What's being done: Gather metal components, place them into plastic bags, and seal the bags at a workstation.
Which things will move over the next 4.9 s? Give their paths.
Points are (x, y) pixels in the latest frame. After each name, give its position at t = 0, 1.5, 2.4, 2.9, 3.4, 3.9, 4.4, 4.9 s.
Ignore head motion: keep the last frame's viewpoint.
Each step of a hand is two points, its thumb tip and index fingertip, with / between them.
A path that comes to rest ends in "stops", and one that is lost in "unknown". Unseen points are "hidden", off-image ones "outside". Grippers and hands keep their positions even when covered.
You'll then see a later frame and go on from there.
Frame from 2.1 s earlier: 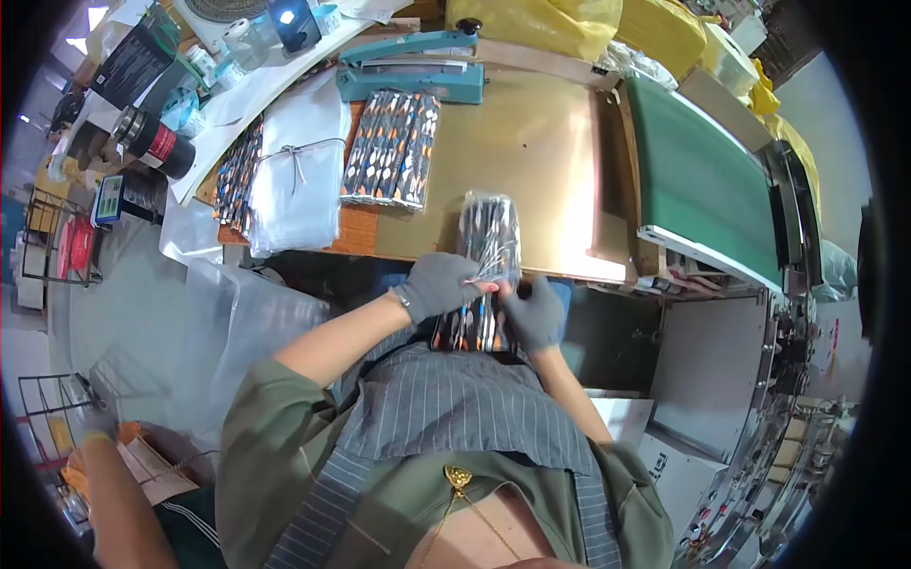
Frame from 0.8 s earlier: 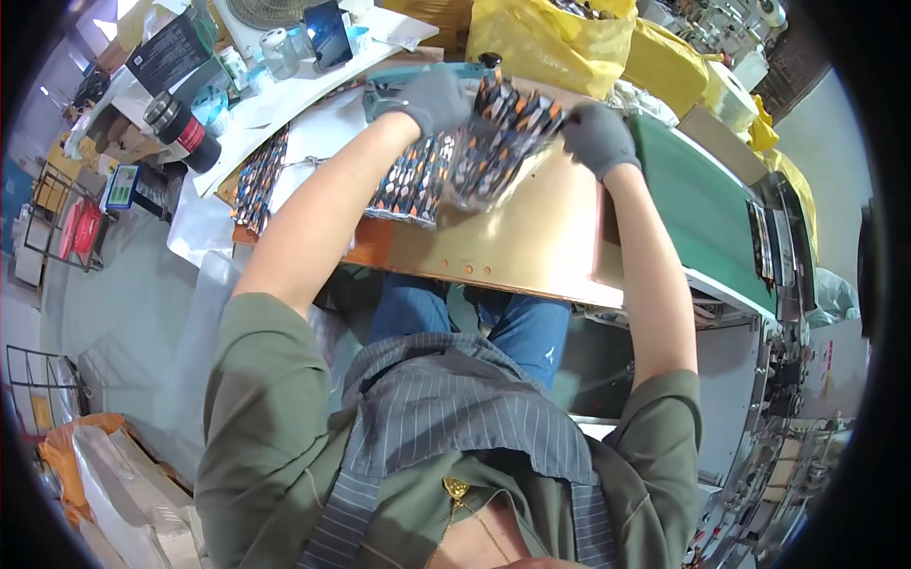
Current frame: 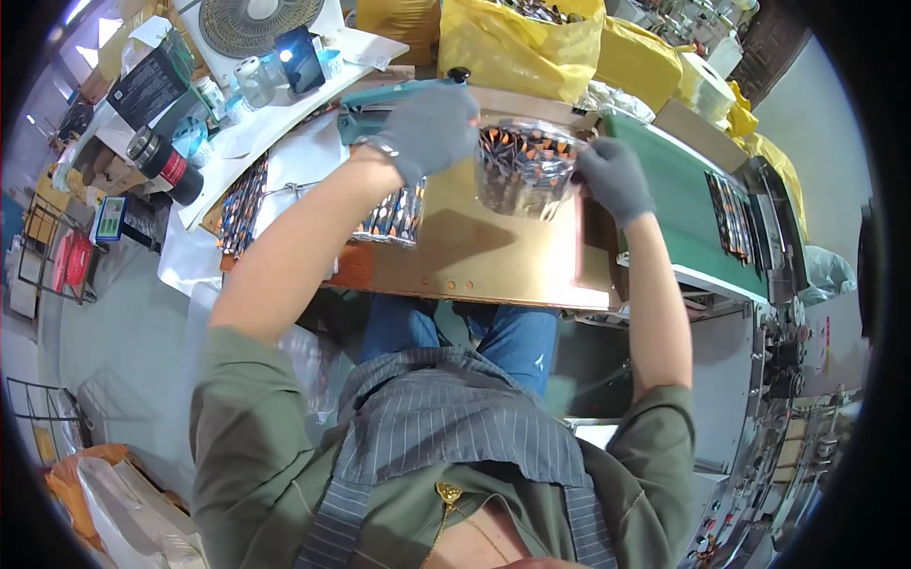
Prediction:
clear pack of wrapped chopsticks: (525, 168) (401, 180) (379, 205) (141, 334) (243, 359) (243, 359) hidden hidden
clear pack of wrapped chopsticks: (394, 213) (394, 213) (366, 219) (134, 352) hidden hidden hidden hidden
teal heat sealer: (376, 111) (399, 109) (406, 117) stops
large translucent plastic bag: (306, 363) (306, 363) (306, 363) (257, 393) (241, 375) (240, 361) stops
small clear plastic bag: hidden hidden hidden hidden hidden hidden (300, 225) (419, 253)
left hand: (470, 122)/(464, 128) (399, 145)/(396, 154) (369, 196)/(378, 204) (212, 429)/(212, 450) (188, 440)/(213, 451) (164, 382)/(164, 378) (300, 229)/(297, 234) (422, 247)/(434, 252)
right hand: (591, 138)/(586, 155) (450, 80)/(462, 78) (394, 222)/(397, 213) (182, 348)/(162, 316) (262, 324)/(237, 308) (348, 238)/(354, 201) (469, 288)/(478, 255) (472, 252)/(480, 258)

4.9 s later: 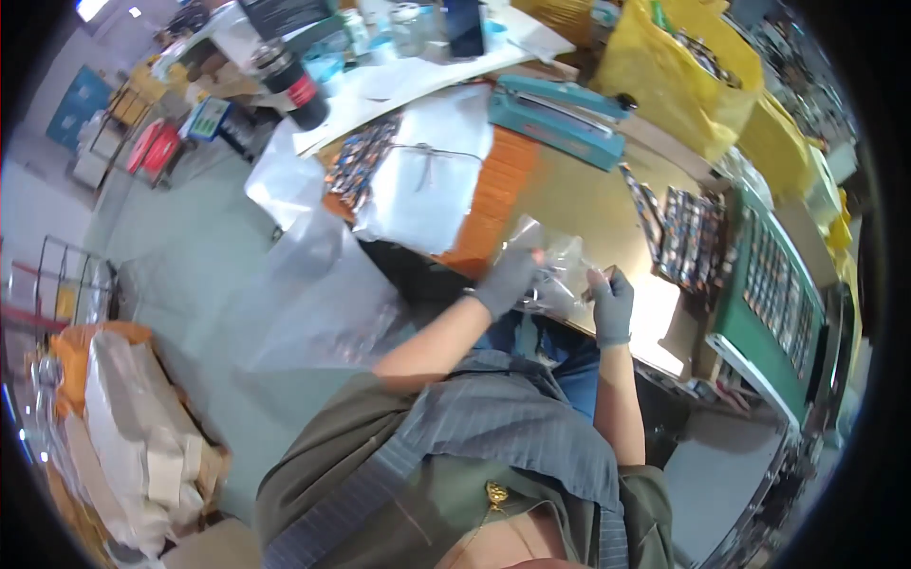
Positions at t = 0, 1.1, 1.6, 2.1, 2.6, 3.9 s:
small clear plastic bag: (548, 267) (551, 208) (621, 207) (605, 191) (605, 191) (596, 222)
bundle of wrapped chopsticks: (690, 238) (690, 238) (685, 235) (654, 233) (633, 227) (570, 333)
left hand: (544, 257)/(553, 265) (584, 239)/(574, 207) (664, 227)/(640, 198) (657, 206)/(631, 200) (651, 211)/(637, 205) (584, 264)/(582, 254)
right hand: (587, 278)/(591, 287) (780, 301)/(790, 311) (726, 210)/(750, 222) (670, 212)/(692, 230) (651, 210)/(639, 208) (625, 258)/(605, 245)

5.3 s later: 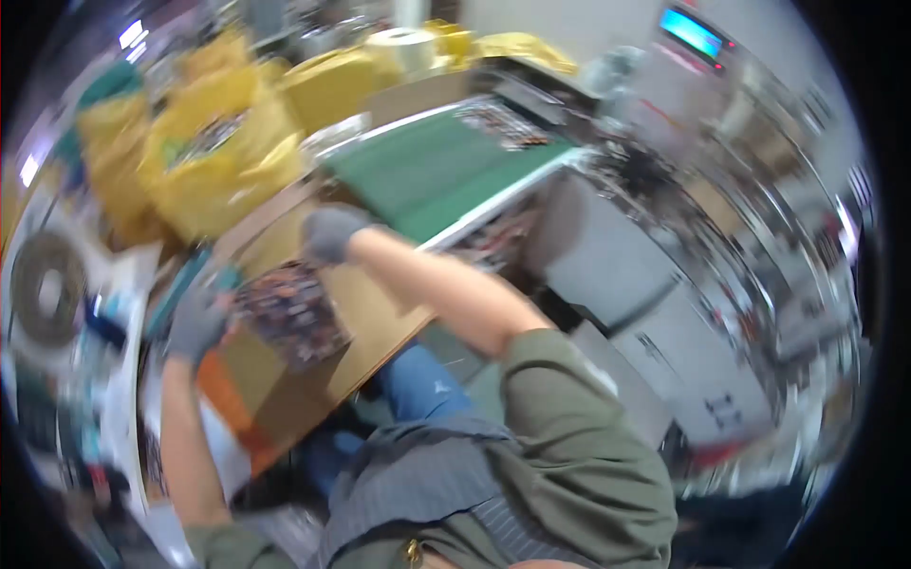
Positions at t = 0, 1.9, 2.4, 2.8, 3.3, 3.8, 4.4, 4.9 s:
teal heat sealer: (178, 292) (175, 273) (259, 189) stops
small clear plastic bag: (289, 310) (230, 356) hidden hidden hidden hidden hidden (297, 228)
bundle of wrapped chopsticks: (292, 313) (228, 352) hidden hidden hidden hidden hidden (297, 228)
bunch of bare wooden chopsticks: hidden hidden hidden hidden hidden (792, 139) (752, 44) (703, 56)
bare wooden chopstick: hidden hidden hidden hidden hidden hidden (771, 47) (713, 54)
left hand: (225, 288)/(229, 301) (203, 331)/(206, 330) (234, 204)/(219, 194) (411, 140)/(403, 132) (438, 153)/(427, 155) (371, 191)/(366, 198) (649, 59)/(639, 71) (703, 76)/(706, 100)
right hand: (309, 241)/(314, 237) (215, 273)/(234, 239) (755, 128)/(756, 130) (792, 162)/(789, 162) (785, 152)/(781, 153) (798, 152)/(799, 150) (753, 45)/(742, 50) (709, 50)/(687, 57)

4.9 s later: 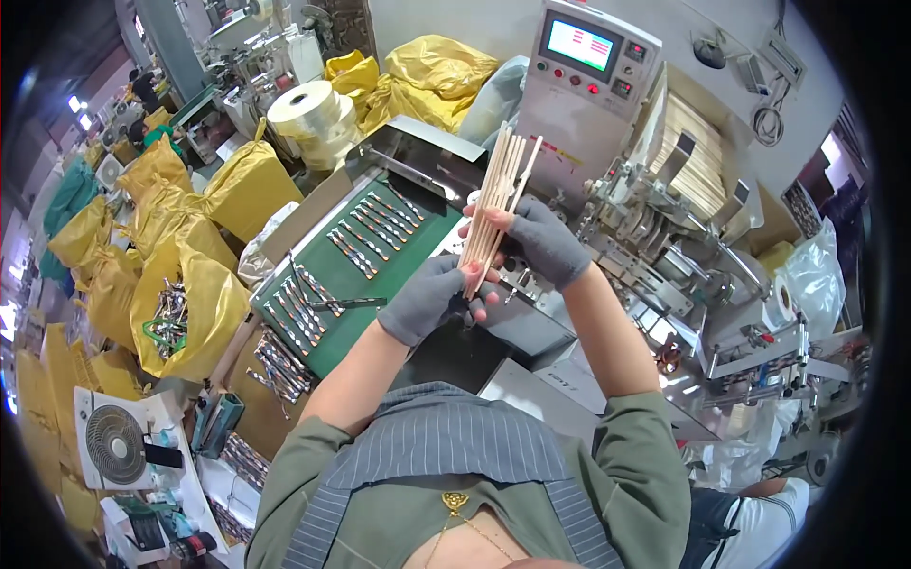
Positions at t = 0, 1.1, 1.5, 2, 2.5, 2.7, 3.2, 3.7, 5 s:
bunch of bare wooden chopsticks: (495, 206) (567, 165) (743, 107) hidden hidden hidden hidden hidden hidden
bare wooden chopstick: (518, 188) (475, 211) (461, 247) (348, 279) (265, 330) (271, 331) (325, 297) (305, 294) hidden
bare wooden chopstick: hidden hidden hidden hidden hidden hidden (699, 187) (504, 185) hidden
left hand: (478, 261)/(494, 274) (451, 278)/(451, 274) (445, 289)/(469, 302) (339, 323)/(361, 333) (265, 357)/(286, 366) (269, 356)/(289, 362) (320, 326)/(340, 336) (314, 347)/(335, 343) (255, 432)/(273, 432)
right hand: (489, 216)/(470, 217) (536, 169)/(524, 190) (723, 124)/(725, 134) (691, 193)/(692, 183) (702, 216)/(704, 208) (698, 212)/(698, 206) (706, 197)/(705, 194) (521, 178)/(510, 194) (276, 423)/(273, 422)

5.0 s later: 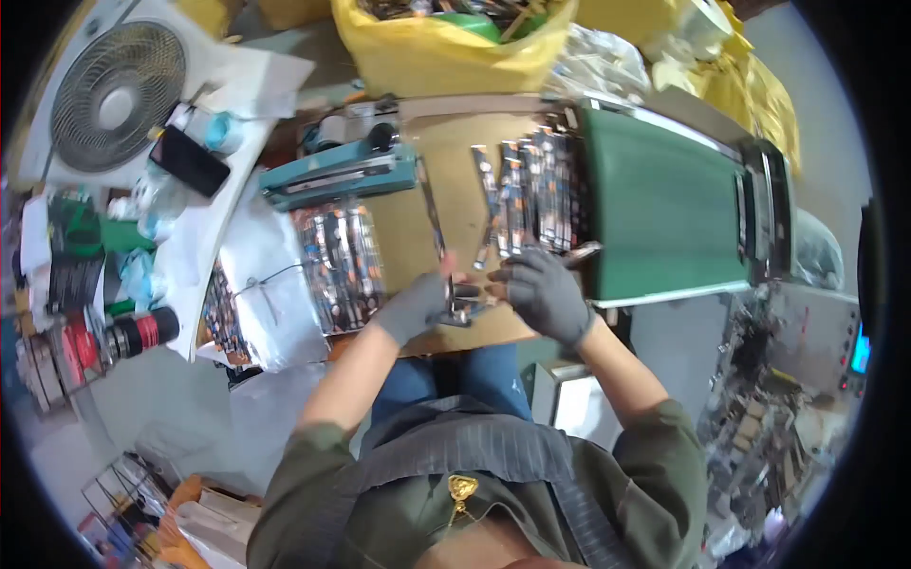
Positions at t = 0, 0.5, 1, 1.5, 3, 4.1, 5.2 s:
two patterned chopstick sleeves: (436, 235) (208, 276) (190, 264) stops
bundle of wrapped chopsticks: (538, 192) (538, 192) (535, 206) (497, 201) (420, 381) (432, 383) (448, 365)
small clear plastic bag: hidden hidden hidden hidden hidden (290, 308) (444, 353)
left hand: (453, 267)/(472, 284) (228, 301)/(223, 300) (384, 271)/(372, 247) (482, 175)/(487, 183) (230, 279)/(218, 285) (269, 294)/(274, 297) (449, 390)/(432, 397)
right hand: (513, 296)/(508, 287) (479, 323)/(481, 295) (527, 188)/(575, 153) (502, 175)/(520, 176) (403, 318)/(410, 328) (413, 330)/(396, 323) (464, 369)/(468, 353)

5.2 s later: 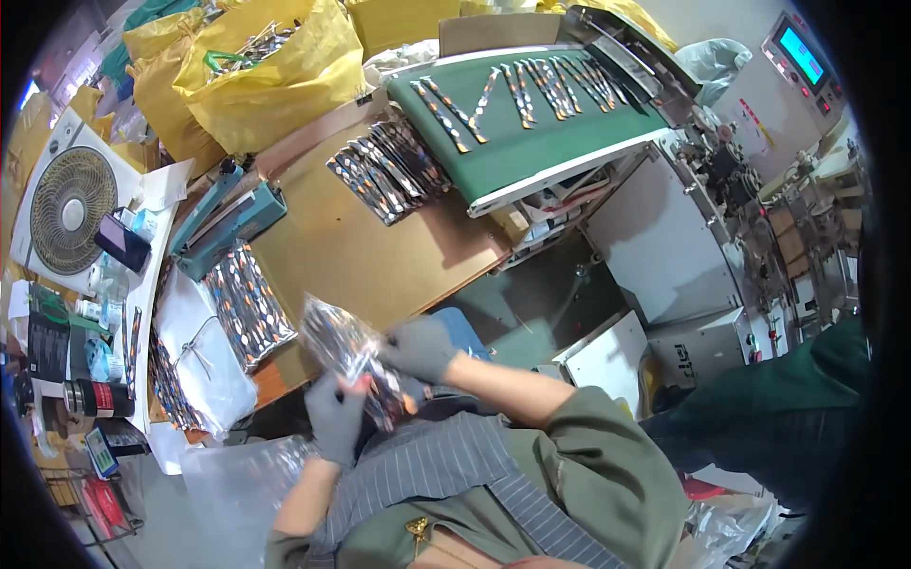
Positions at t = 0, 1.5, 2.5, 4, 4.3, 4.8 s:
large translucent plastic bag: (239, 491) (239, 491) (239, 491) (265, 501) (251, 500) (265, 466)
small clear plastic bag: (249, 306) (249, 306) (249, 306) (277, 503) hidden hidden
bundle of wrapped chopsticks: (249, 306) (249, 306) (249, 306) (277, 503) hidden hidden
bundle of wrapped chopsticks: (363, 363) (249, 290) (256, 279) (278, 506) hidden hidden
small clear plastic bag: (342, 341) (245, 283) (255, 277) (278, 506) hidden hidden
left hand: (359, 378)/(347, 396) (223, 270)/(203, 235) (235, 293)/(219, 298) (298, 561)/(294, 559) outside (219, 416)/(209, 404)
right hand: (381, 360)/(382, 344) (243, 237)/(258, 228) (250, 176)/(260, 174) (278, 477)/(265, 493) (209, 448)/(186, 439) (370, 144)/(401, 126)

